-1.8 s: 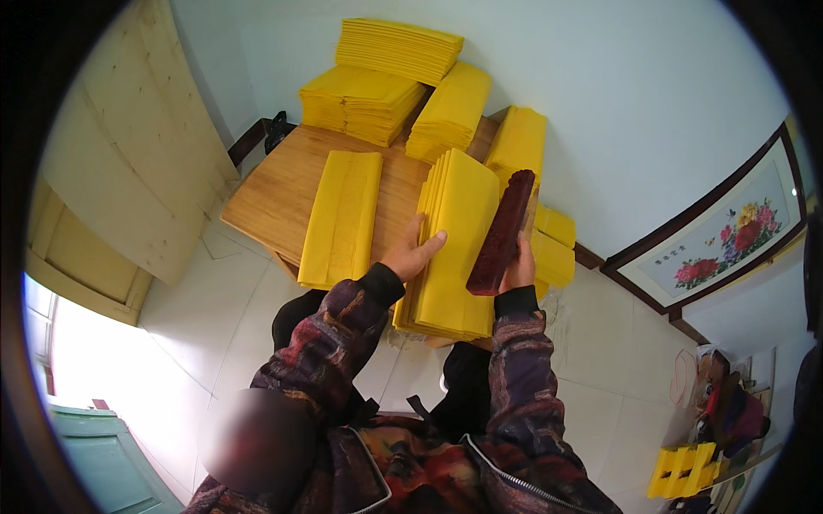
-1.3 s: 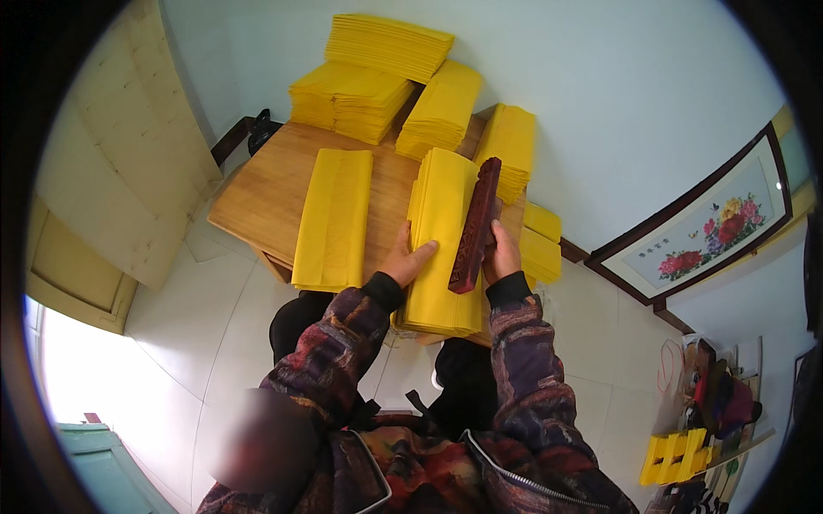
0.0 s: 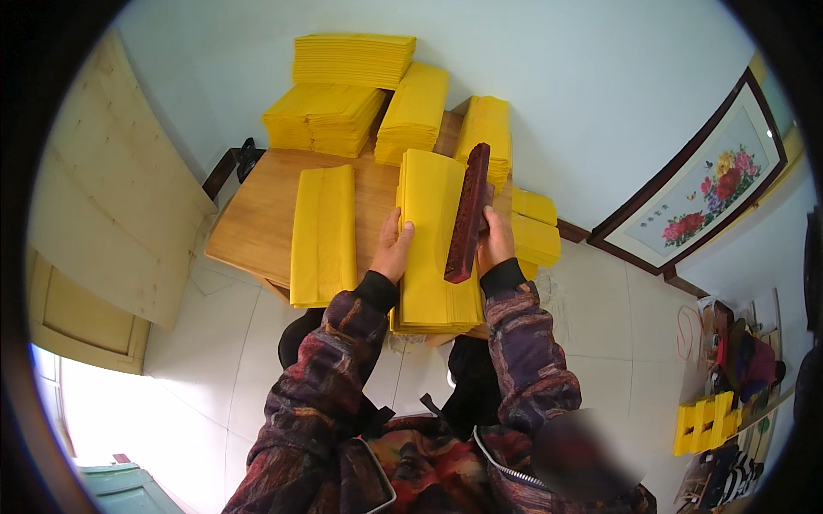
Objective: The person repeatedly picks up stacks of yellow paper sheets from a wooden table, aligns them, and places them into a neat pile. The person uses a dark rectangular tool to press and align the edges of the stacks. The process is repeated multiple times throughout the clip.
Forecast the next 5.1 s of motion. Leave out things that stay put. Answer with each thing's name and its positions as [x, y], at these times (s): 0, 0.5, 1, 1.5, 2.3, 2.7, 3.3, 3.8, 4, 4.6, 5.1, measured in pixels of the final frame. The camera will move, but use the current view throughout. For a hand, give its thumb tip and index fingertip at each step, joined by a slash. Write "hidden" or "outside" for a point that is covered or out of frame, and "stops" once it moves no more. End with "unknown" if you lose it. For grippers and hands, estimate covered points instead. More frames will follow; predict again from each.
dark red wooden stamp block: [468, 213] [454, 213] [495, 200] [465, 217] [457, 216] [476, 214] [453, 223] [448, 235] [447, 236] [455, 227] [529, 260]
left hand: [408, 224]/[401, 211] [408, 227]/[405, 228] [409, 231]/[405, 239] [407, 227]/[408, 234] [399, 226]/[409, 233] [397, 227]/[403, 230] [398, 224]/[405, 236] [406, 226]/[411, 238] [418, 231]/[416, 239] [421, 230]/[417, 227] [415, 227]/[411, 224]
right hand: [491, 206]/[479, 211] [474, 206]/[464, 215] [512, 190]/[502, 203] [489, 209]/[474, 210] [478, 208]/[463, 210] [494, 203]/[488, 216] [454, 207]/[470, 209] [447, 223]/[462, 223] [443, 222]/[461, 224] [460, 211]/[472, 215] [545, 258]/[529, 250]

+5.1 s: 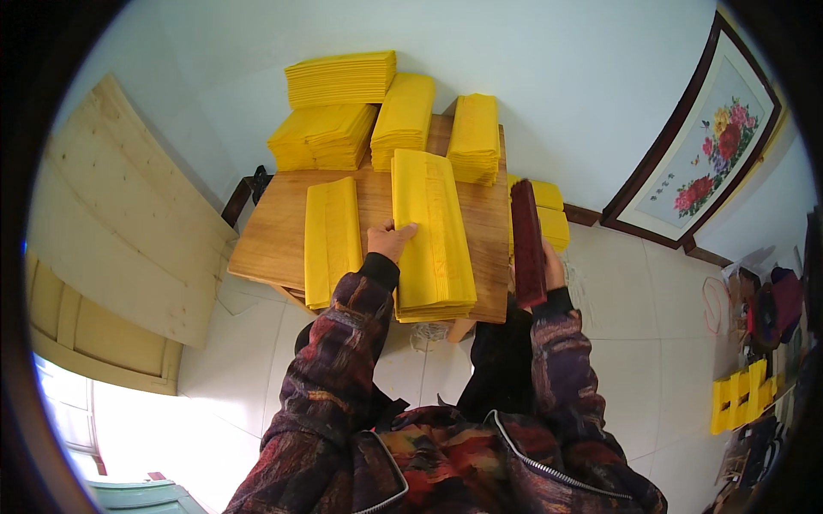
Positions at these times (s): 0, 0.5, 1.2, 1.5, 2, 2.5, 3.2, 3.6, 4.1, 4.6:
dark red wooden stamp block: [527, 243] [527, 283] [530, 287] [527, 287] [509, 254] [450, 216] [440, 232] [439, 231] [496, 202] [521, 281]
folded yellow paper sheet: [431, 227] [391, 229] [329, 234] stops
left hand: [413, 225]/[410, 223] [374, 225]/[375, 217] [312, 229]/[307, 219] [315, 238]/[311, 228] [341, 239]/[334, 224] [413, 244]/[402, 221] [420, 251]/[401, 225] [420, 251]/[406, 227] [413, 240]/[402, 220] [396, 210]/[388, 214]
right hand: [542, 238]/[526, 233] [541, 280]/[525, 275] [537, 287]/[528, 281] [537, 288]/[525, 283] [522, 248]/[514, 252] [450, 203]/[467, 205] [438, 222]/[453, 222] [437, 220]/[453, 221] [514, 197]/[502, 206] [537, 278]/[523, 274]

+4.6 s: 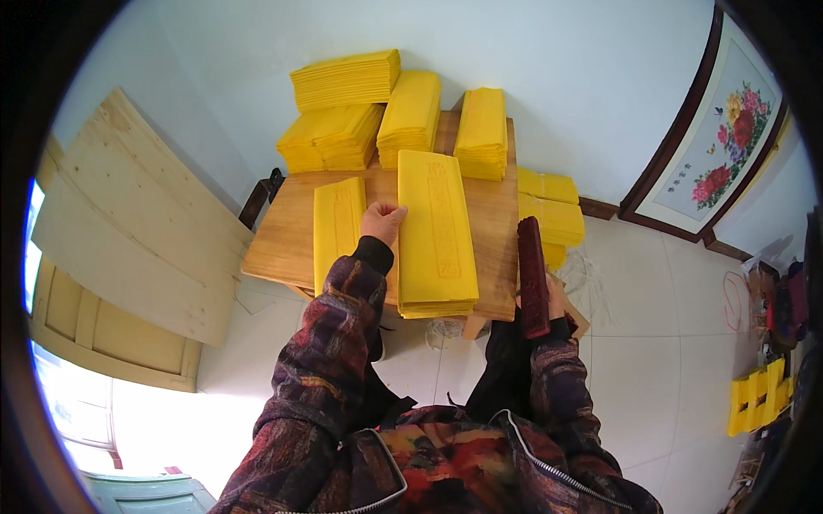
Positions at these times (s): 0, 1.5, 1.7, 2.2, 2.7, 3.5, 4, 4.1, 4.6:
dark red wooden stamp block: [532, 278] [533, 279] [534, 279] [541, 279] [546, 281] [546, 282] [540, 282] [541, 281] [601, 303]
folded yellow paper sheet: [435, 226] [434, 222] [420, 220] [386, 227] [340, 239] [347, 242] [347, 238] [347, 230] [347, 230]
left hand: [403, 208]/[396, 212] [404, 213]/[401, 213] [387, 215]/[387, 214] [359, 230]/[358, 219] [319, 237]/[320, 227] [322, 232]/[319, 224] [329, 249]/[316, 231] [347, 247]/[336, 228] [373, 249]/[384, 248]
right hand: [549, 274]/[535, 270] [550, 276]/[534, 270] [549, 277]/[535, 273] [558, 277]/[542, 273] [564, 281]/[544, 283] [561, 281]/[545, 281] [557, 280]/[542, 279] [559, 279]/[542, 277] [606, 308]/[596, 303]

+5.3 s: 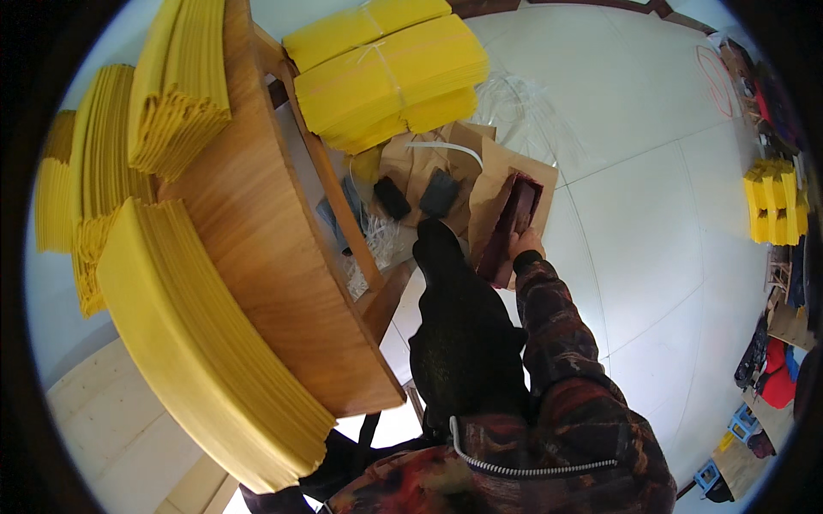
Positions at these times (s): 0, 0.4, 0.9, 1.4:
dark red wooden stamp block: [509, 231] [514, 228] [517, 224] [523, 175]
left hand: [216, 393]/[227, 377] [217, 426]/[227, 411] [215, 420]/[223, 402] [203, 399]/[204, 369]
right hand: [513, 234]/[525, 235] [504, 242]/[517, 237] [506, 229]/[516, 222] [541, 174]/[538, 176]

